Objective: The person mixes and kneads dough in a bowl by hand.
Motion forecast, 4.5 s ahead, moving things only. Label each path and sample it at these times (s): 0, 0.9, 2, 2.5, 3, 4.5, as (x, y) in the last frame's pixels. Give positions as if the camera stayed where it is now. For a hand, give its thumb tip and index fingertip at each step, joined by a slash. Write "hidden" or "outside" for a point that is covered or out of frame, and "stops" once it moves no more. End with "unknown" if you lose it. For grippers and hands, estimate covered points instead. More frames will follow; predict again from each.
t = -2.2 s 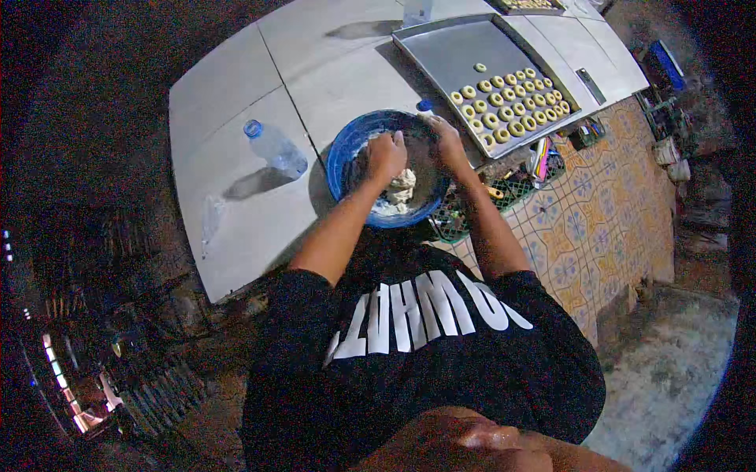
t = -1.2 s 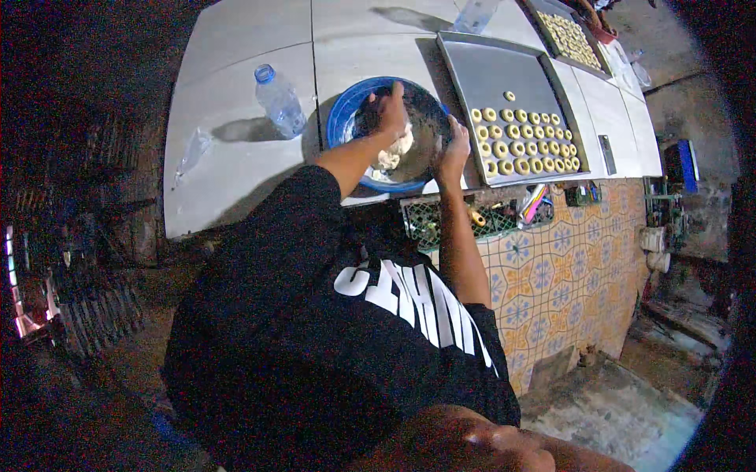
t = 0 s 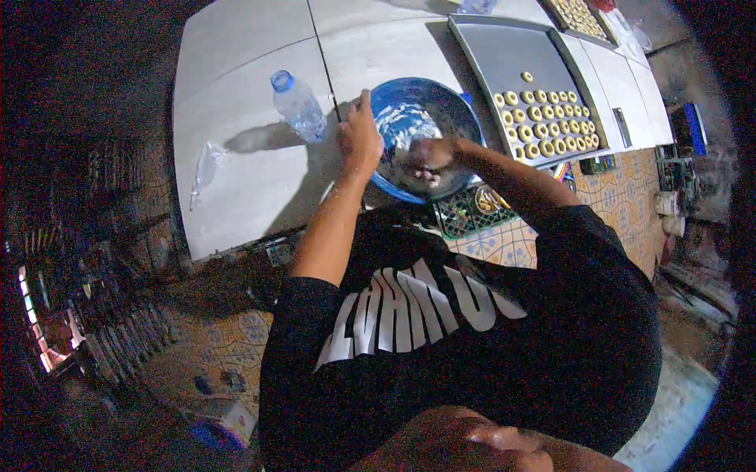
lump of pale dough: (423, 168) (395, 137) (392, 158) (395, 131) (401, 129) (400, 148)
left hand: (367, 128)/(364, 89) (361, 123)/(361, 90) (370, 118)/(365, 112) (365, 119)/(355, 108) (368, 115)/(360, 100) (362, 133)/(351, 105)
right hand: (412, 168)/(409, 173) (390, 100)/(402, 108) (374, 152)/(370, 143) (398, 94)/(392, 107) (396, 112)/(407, 98) (397, 141)/(398, 136)

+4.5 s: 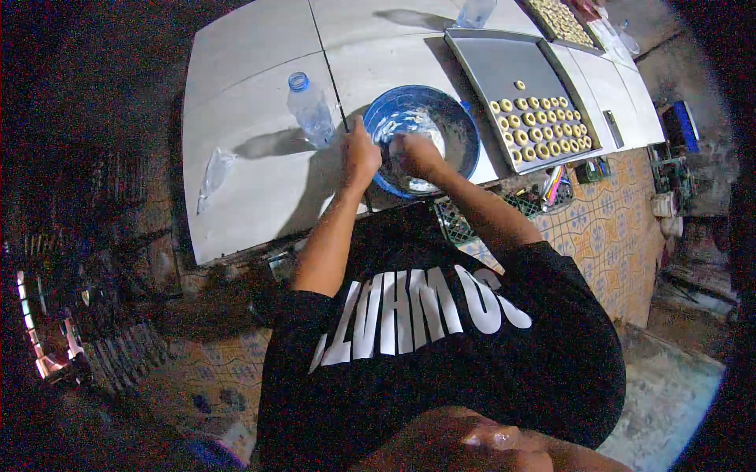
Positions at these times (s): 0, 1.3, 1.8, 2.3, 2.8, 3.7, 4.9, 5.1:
lump of pale dough: (403, 157) (441, 87) (407, 128) (402, 131) (387, 158) (421, 150) (408, 161) (404, 151)
left hand: (367, 141)/(356, 114) (367, 141)/(358, 121) (366, 138)/(356, 115) (363, 127)/(355, 109) (362, 128)/(357, 110) (368, 160)/(345, 140) (366, 128)/(364, 111) (360, 130)/(356, 109)
right hand: (400, 149)/(401, 145) (444, 76)/(434, 69) (396, 119)/(405, 111) (406, 150)/(407, 127) (393, 155)/(388, 139) (449, 149)/(447, 137) (404, 163)/(406, 158) (397, 136)/(396, 129)

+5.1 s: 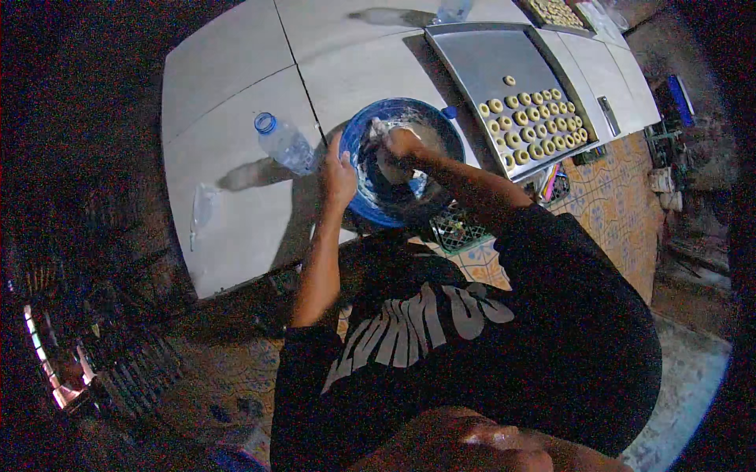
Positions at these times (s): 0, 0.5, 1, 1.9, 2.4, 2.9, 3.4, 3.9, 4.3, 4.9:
lump of pale dough: (393, 159) (392, 159) (392, 151) (399, 153) (398, 157) (392, 153) (393, 155) (378, 164) (376, 151) (380, 180)
left hand: (345, 152)/(338, 130) (348, 167)/(325, 136) (401, 174)/(402, 149) (408, 132)/(400, 129) (416, 169)/(413, 130) (397, 150)/(391, 134) (388, 145)/(382, 129) (335, 167)/(324, 140) (336, 174)/(324, 143) (347, 173)/(327, 144)
right hand: (385, 144)/(382, 136) (428, 97)/(399, 103) (446, 128)/(442, 118) (443, 133)/(436, 127) (437, 130)/(432, 113) (434, 130)/(433, 115) (418, 140)/(425, 105) (382, 163)/(364, 156) (383, 138)/(377, 127) (406, 180)/(395, 146)

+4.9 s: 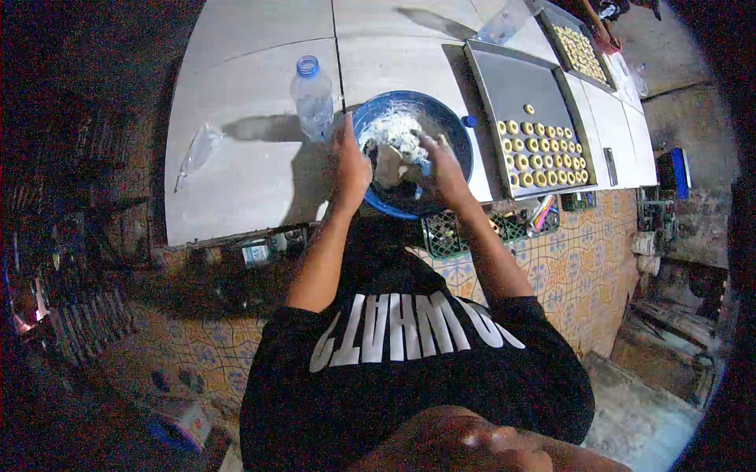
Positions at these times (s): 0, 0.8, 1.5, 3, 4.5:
blue mixing bowl: (410, 155) (411, 153) (415, 152) (425, 154) (415, 159)
lump of pale dough: (389, 165) (396, 138) (397, 136) (473, 79) (388, 150)
left hand: (358, 151)/(348, 116) (355, 147)/(348, 108) (360, 146)/(354, 111) (372, 143)/(371, 120) (361, 152)/(355, 114)
right hand: (414, 171)/(414, 136) (405, 123)/(398, 121) (424, 148)/(426, 133) (503, 94)/(476, 72) (382, 144)/(380, 146)

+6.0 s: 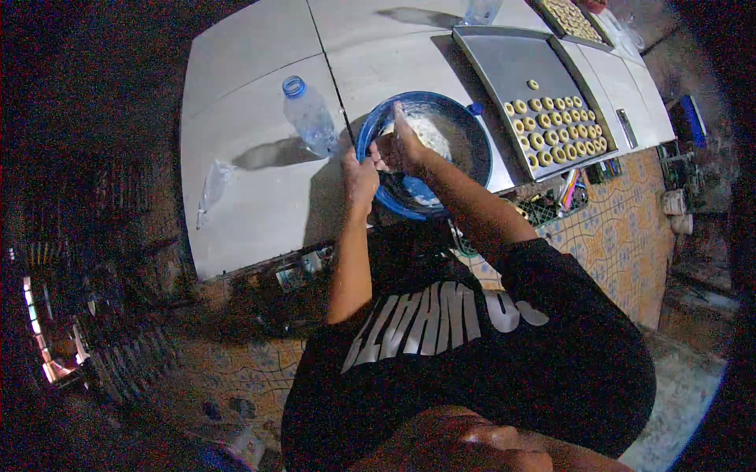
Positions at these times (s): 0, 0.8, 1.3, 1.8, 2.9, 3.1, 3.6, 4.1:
left hand: (372, 154)/(375, 149) (364, 148)/(350, 143) (368, 143)/(356, 127) (373, 142)/(362, 118) (419, 163)/(410, 152) (417, 158)/(411, 149) (409, 153)/(395, 149) (419, 156)/(411, 150)
right hand: (401, 104)/(373, 147) (386, 162)/(395, 121) (401, 173)/(383, 137) (395, 162)/(383, 131) (414, 186)/(403, 168) (412, 179)/(413, 165) (416, 187)/(400, 165) (417, 185)/(401, 163)

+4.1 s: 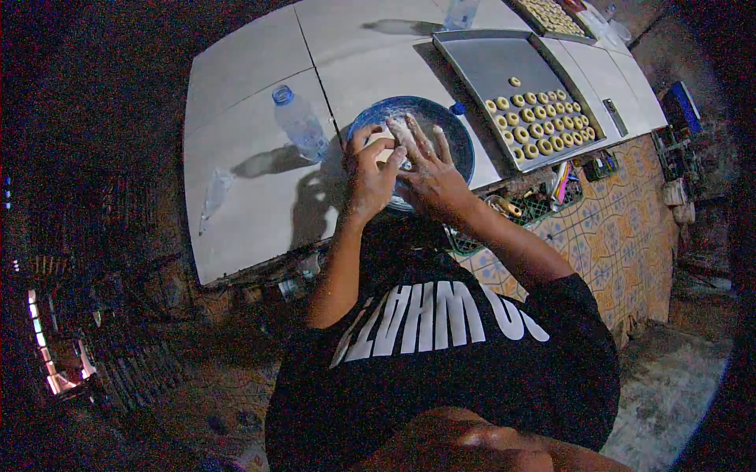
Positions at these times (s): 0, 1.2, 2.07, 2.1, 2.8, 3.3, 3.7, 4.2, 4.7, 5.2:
blue mixing bowl: (410, 153) (410, 153) (410, 153) (410, 153) (409, 154) (406, 151) (406, 149) (422, 150) (418, 140) (420, 137)
lump of pale dough: (382, 146) (382, 146) (399, 146) (399, 146) (392, 146) (384, 144) (389, 136) (403, 138) (394, 133) (408, 109)
left hand: (401, 152)/(394, 148) (414, 172)/(410, 167) (394, 153)/(391, 139) (394, 154)/(391, 140) (365, 142)/(360, 124) (353, 152)/(346, 121) (352, 148)/(337, 118) (373, 149)/(359, 121) (372, 152)/(353, 123) (363, 142)/(352, 122)
right hand: (401, 181)/(384, 161) (413, 179)/(406, 153) (439, 168)/(436, 154) (437, 168)/(437, 156) (433, 159)/(422, 149) (384, 148)/(387, 132) (395, 141)/(393, 128) (412, 144)/(412, 117) (389, 131)/(386, 115) (407, 105)/(399, 103)

